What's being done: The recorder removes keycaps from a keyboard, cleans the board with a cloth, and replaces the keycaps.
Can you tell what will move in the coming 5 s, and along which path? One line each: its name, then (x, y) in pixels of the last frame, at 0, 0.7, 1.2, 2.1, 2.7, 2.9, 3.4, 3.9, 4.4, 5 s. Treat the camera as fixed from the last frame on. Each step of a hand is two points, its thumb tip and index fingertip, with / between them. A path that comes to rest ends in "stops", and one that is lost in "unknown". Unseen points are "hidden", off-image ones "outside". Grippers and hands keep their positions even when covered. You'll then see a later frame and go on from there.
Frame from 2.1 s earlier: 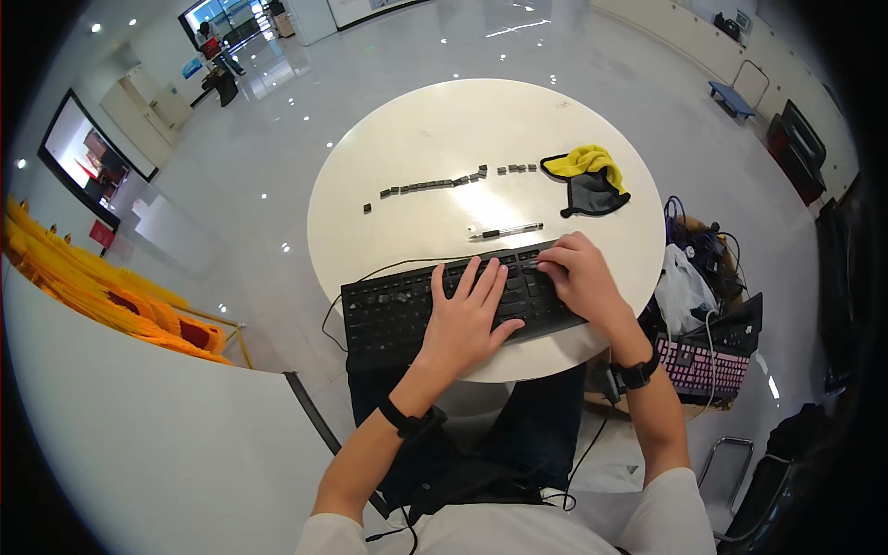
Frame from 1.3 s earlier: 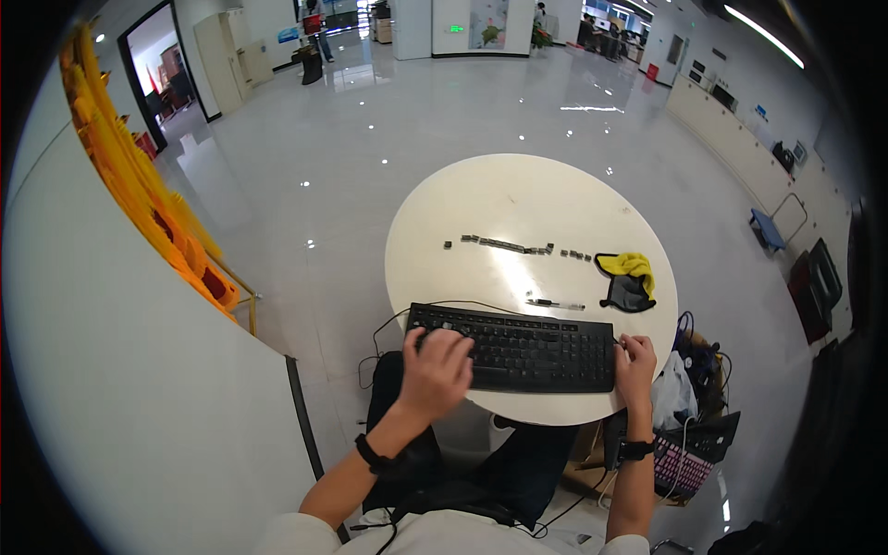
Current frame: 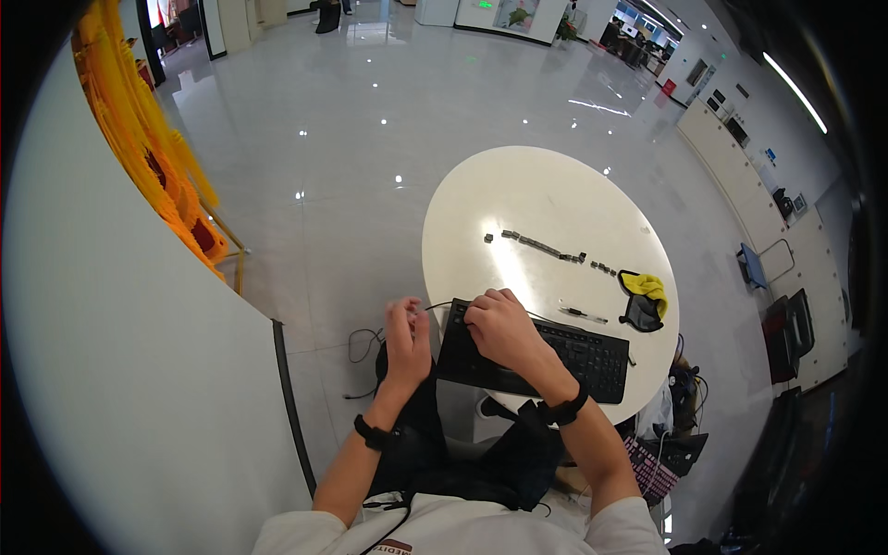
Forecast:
left hand: (426, 310)/(421, 299) (452, 237)/(423, 238) stops
right hand: (473, 326)/(470, 322) (507, 256)/(511, 253) (498, 248)/(500, 242) (485, 335)/(484, 332) (514, 268)/(517, 263) (513, 254)/(516, 251) (513, 249)/(514, 245) (494, 334)/(491, 325) (495, 341)/(493, 337) (522, 257)/(522, 253)

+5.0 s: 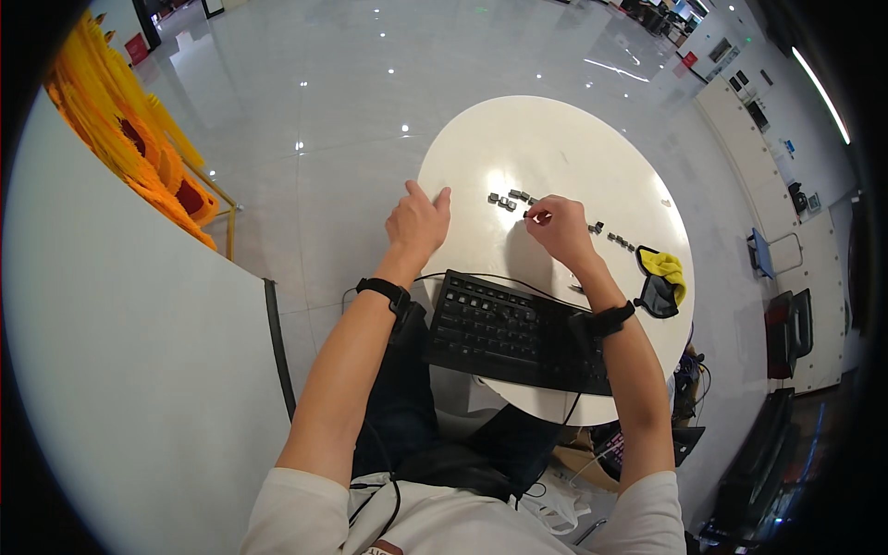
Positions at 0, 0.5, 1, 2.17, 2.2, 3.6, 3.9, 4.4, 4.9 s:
black keycap: hidden hidden hidden (538, 228) (539, 226) (528, 213) stops
black keycap: hidden hidden hidden hidden hidden hidden hidden (541, 244) (535, 216)
right hand: (530, 219)/(530, 215) (524, 226)/(525, 219) (504, 318)/(505, 308) (540, 241)/(543, 235) (540, 236)/(544, 231) (512, 320)/(514, 315) (517, 333)/(513, 323) (541, 254)/(544, 251) (539, 221)/(542, 219)

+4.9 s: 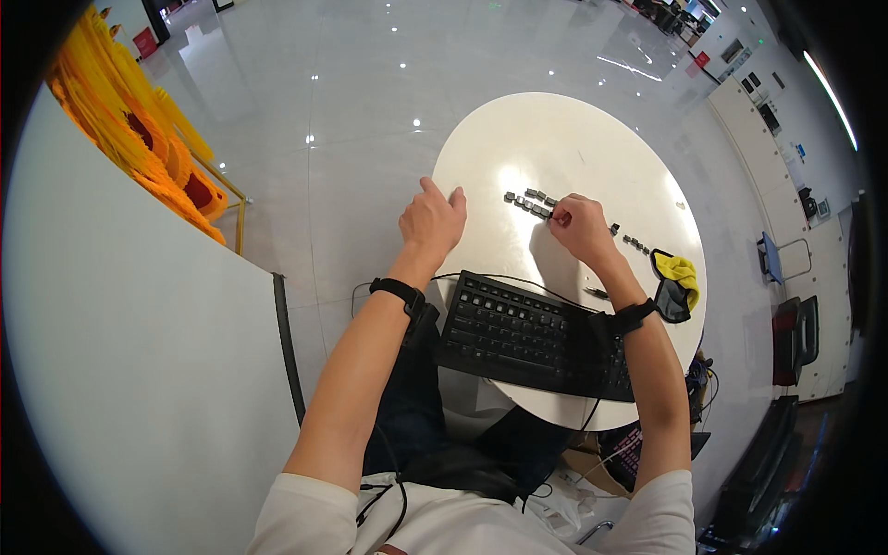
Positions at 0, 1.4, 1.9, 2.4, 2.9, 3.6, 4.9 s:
black keycap: hidden (554, 283) (562, 220) stops
black keycap: hidden hidden hidden hidden hidden (569, 259) (570, 227)
right hand: (554, 222)/(557, 219) (559, 287)/(563, 282) (565, 227)/(567, 223) (570, 280)/(574, 273) (548, 328)/(548, 321) (569, 263)/(574, 258) (558, 330)/(557, 323)

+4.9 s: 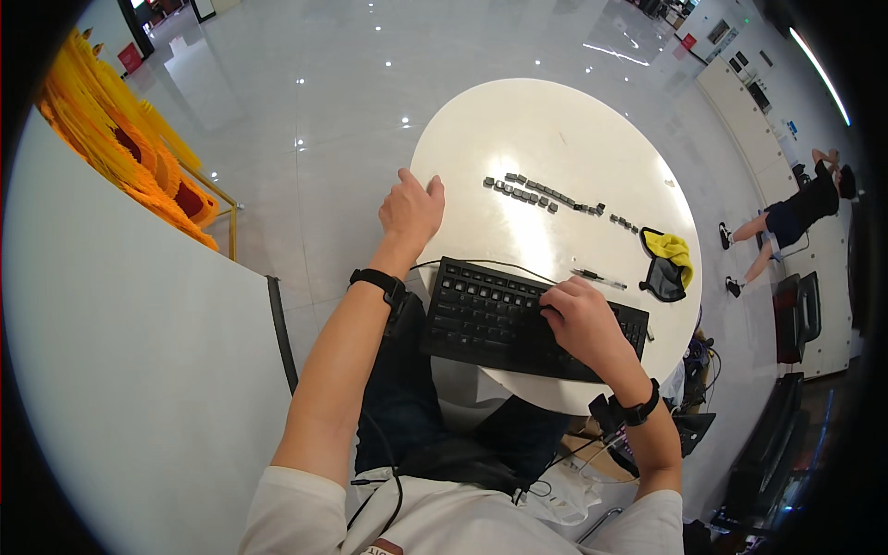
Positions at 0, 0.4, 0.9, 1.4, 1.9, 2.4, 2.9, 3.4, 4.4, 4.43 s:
right hand: (546, 314)/(545, 306) (547, 312)/(551, 307) (547, 315)/(550, 308) (547, 313)/(551, 312) (548, 313)/(549, 308) (570, 218)/(569, 214) (573, 232)/(575, 223) (556, 315)/(554, 306) (575, 220)/(577, 215) (575, 221)/(576, 215)

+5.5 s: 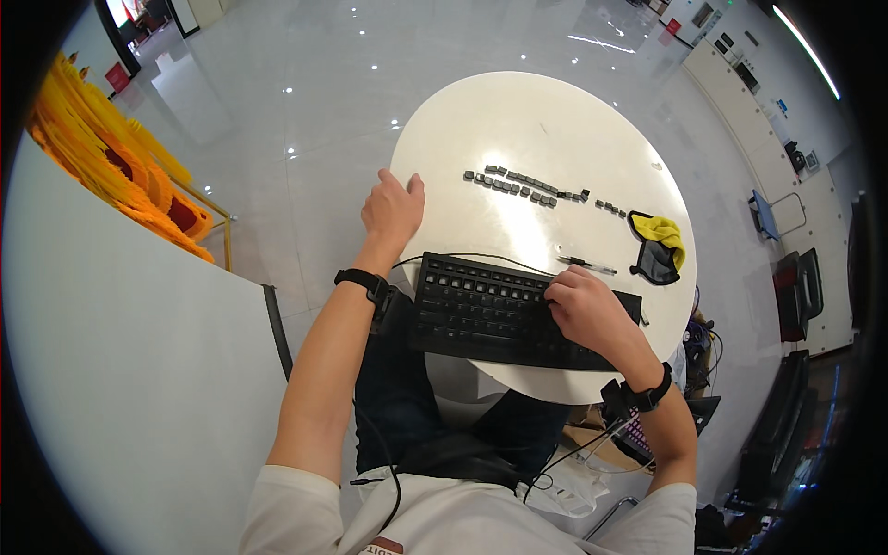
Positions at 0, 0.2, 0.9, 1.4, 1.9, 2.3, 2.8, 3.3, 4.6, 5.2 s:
black keycap: hidden hidden hidden hidden hidden hidden hidden hidden (590, 262) (577, 212)
right hand: (555, 308)/(552, 300) (556, 307)/(554, 302) (568, 214)/(566, 206) (576, 276)/(576, 265) (566, 308)/(565, 302) (571, 300)/(572, 299) (578, 216)/(575, 209) (585, 234)/(583, 227) (592, 271)/(594, 262) (582, 219)/(584, 216)

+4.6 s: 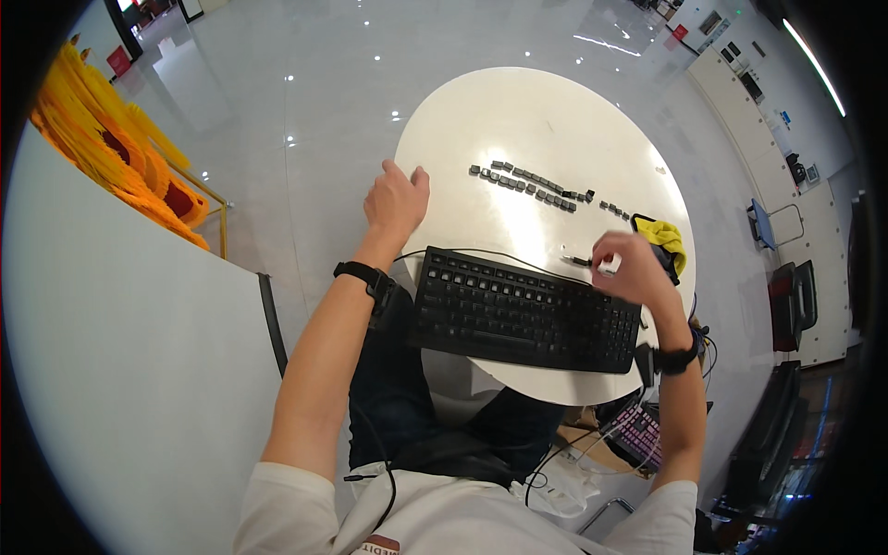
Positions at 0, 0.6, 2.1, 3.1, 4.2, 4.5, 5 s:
black keycap: (592, 264) (580, 212) stops
right hand: (594, 272)/(596, 264) (585, 219)/(587, 217) (591, 317)/(589, 302) stops

